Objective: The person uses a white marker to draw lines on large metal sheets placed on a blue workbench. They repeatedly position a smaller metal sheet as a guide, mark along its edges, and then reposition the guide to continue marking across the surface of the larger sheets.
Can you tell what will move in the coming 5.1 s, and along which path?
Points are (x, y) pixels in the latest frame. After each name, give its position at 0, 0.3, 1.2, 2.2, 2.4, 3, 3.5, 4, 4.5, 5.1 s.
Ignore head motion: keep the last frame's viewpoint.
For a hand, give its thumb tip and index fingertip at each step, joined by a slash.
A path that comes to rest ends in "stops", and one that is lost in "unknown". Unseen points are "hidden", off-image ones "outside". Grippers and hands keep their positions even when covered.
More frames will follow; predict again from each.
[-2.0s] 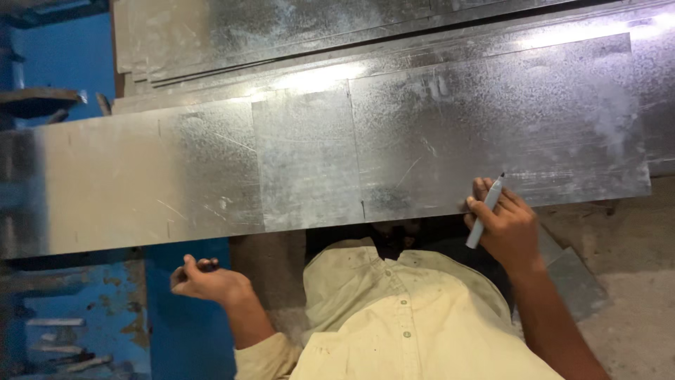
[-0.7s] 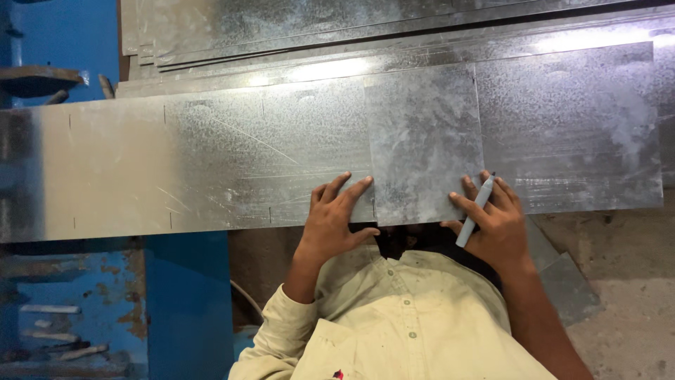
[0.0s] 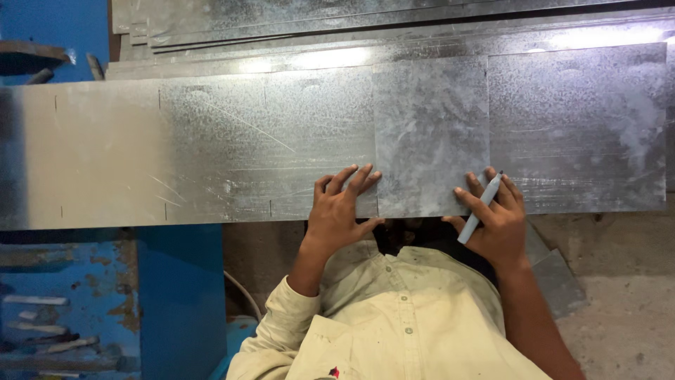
white marker pen: (480, 208) (480, 206) (509, 216) (506, 217) (505, 214) (511, 213) (516, 218) (517, 218) (515, 218) (511, 215)
right hand: (442, 216)/(458, 189) (441, 214)/(458, 188) (481, 214)/(487, 205) (482, 211)/(484, 206) (480, 208)/(483, 205) (487, 212)/(488, 204) (491, 213)/(494, 209) (490, 212)/(493, 209) (489, 212)/(492, 209) (486, 214)/(489, 204)

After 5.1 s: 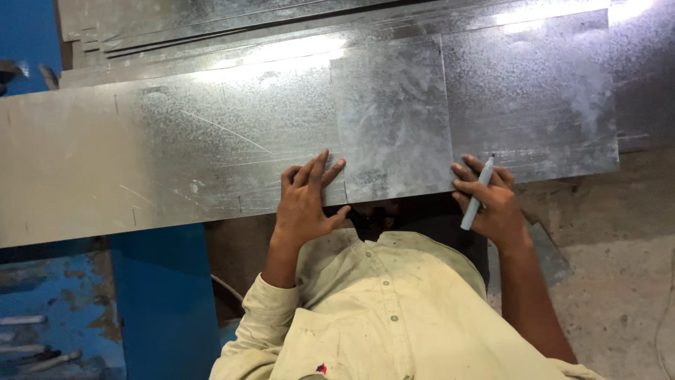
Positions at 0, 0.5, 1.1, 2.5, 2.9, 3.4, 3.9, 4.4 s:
white marker pen: (478, 193) (530, 179) (503, 43) (494, 3) outside (485, 48) (507, 106) (499, 171)
small rectangular metal guide sheet: (393, 119) (445, 101) (434, 87) (420, 84) (417, 85) (420, 88) (426, 82) (438, 80)
left hand: (347, 207)/(335, 158) (356, 183)/(319, 130) (407, 126)/(425, 68) (410, 109)/(420, 69) (410, 107)/(419, 67) (410, 108)/(422, 69) (409, 108)/(424, 73) (401, 116)/(423, 79)
right hand: (455, 195)/(456, 185) (510, 169)/(508, 156) (481, 22)/(486, 26) (464, 6)/(475, 17) outside/(470, 2) (466, 32)/(468, 45) (490, 91)/(492, 98) (483, 153)/(488, 157)

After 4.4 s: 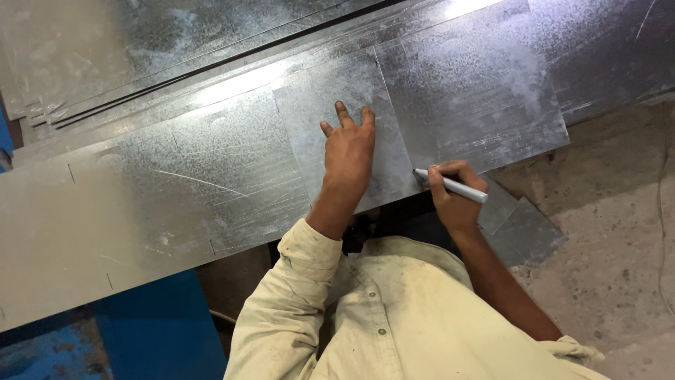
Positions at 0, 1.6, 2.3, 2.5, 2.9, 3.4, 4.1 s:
white marker pen: (451, 185) hidden (443, 193) (441, 195) (400, 197) stops
small rectangular metal guide sheet: (344, 132) (180, 209) (180, 209) (180, 209) (207, 201) (258, 167) (261, 160)
long galvanized metal strip: (272, 160) (202, 163) (182, 176) (177, 180) stops
left hand: (348, 144)/(361, 104) (211, 250)/(213, 233) (151, 274)/(139, 255) (179, 243)/(148, 229) (292, 183)/(243, 167) (320, 234)/(286, 181) (317, 224)/(284, 176)

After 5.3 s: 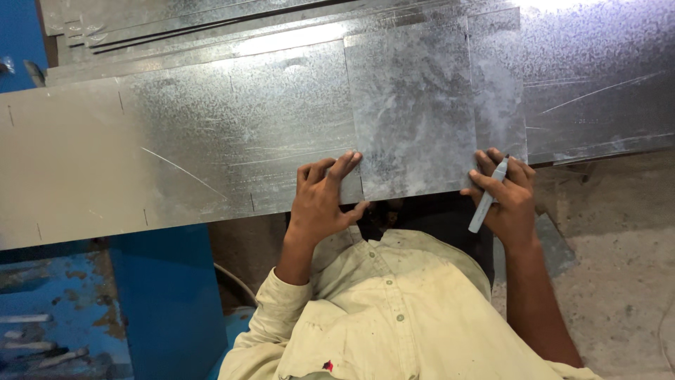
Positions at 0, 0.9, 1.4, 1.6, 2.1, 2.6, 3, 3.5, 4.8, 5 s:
white marker pen: (488, 195) (506, 196) (506, 192) (518, 192) (515, 36) (501, 37) (493, 43) (514, 66) (523, 152) (436, 153)
small rectangular metal guide sheet: (411, 108) (429, 103) (456, 95) (433, 100) (442, 82) (436, 73) (418, 76) (431, 73) (415, 83) (409, 105)
left hand: (366, 202)/(349, 152) (369, 201)/(351, 151) (372, 198)/(353, 150) (367, 200)/(348, 150) (397, 147)/(402, 71) (400, 105)/(429, 45) (411, 94)/(448, 41) (400, 97)/(454, 38) (418, 149)/(438, 113) (348, 199)/(351, 174)
right hand: (462, 188)/(472, 174) (480, 182)/(490, 179) (481, 184)/(486, 173) (491, 181)/(493, 167) (491, 26)/(499, 30) (479, 21)/(488, 33) (476, 23)/(483, 37) (492, 49)/(497, 56) (499, 127)/(502, 138) (408, 141)/(416, 149)

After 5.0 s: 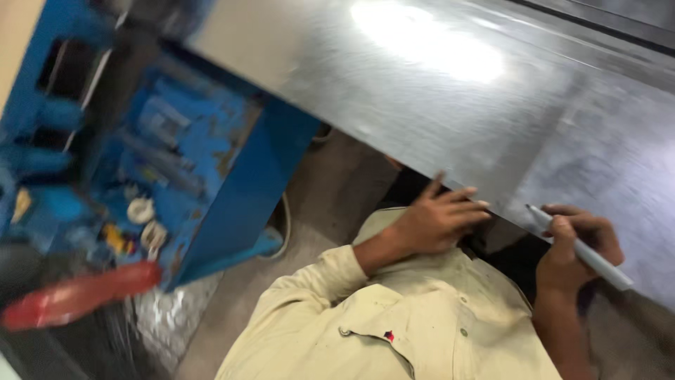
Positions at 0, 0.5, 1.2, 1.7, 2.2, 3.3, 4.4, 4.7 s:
white marker pen: (580, 248) (442, 237) (466, 248) (478, 254) (494, 254) (488, 235) (340, 152) (194, 130)
marker cap: hidden hidden hidden (332, 152) (468, 192) (492, 210) (335, 137) hidden
left hand: (460, 228)/(483, 210) (198, 150)/(168, 137) (174, 132)/(160, 127) (331, 159)/(322, 149) (461, 182)/(473, 179) (488, 210)/(506, 205) (342, 153)/(335, 143) (221, 138)/(191, 127)
right hand: (559, 220)/(561, 231) (421, 229)/(425, 217) (440, 240)/(445, 228) (482, 258)/(476, 236) (495, 256)/(506, 249) (491, 252)/(475, 250) (509, 229)/(505, 225) (524, 219)/(529, 221)

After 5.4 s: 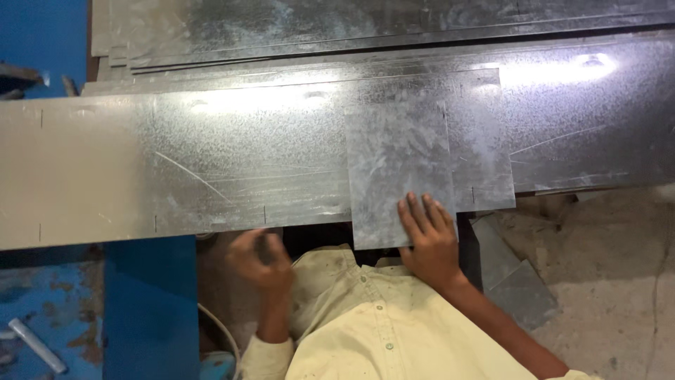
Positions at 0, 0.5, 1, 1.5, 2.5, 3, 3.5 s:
small rectangular metal guide sheet: (401, 173) (237, 250) outside outside stops
long galvanized metal strip: (237, 158) (237, 158) (237, 158) (239, 160) (238, 161) (243, 190) (253, 187)
left hand: (265, 236)/(257, 232) (225, 284)/(227, 274) outside (63, 336)/(25, 354) (136, 243)/(157, 240) (238, 270)/(249, 259) (36, 267)/(51, 245)
right hand: (405, 241)/(402, 202) (317, 313)/(280, 296) (299, 283)/(293, 277) (321, 214)/(307, 230) (312, 218)/(309, 231) (468, 223)/(460, 229) (447, 238)/(436, 240)

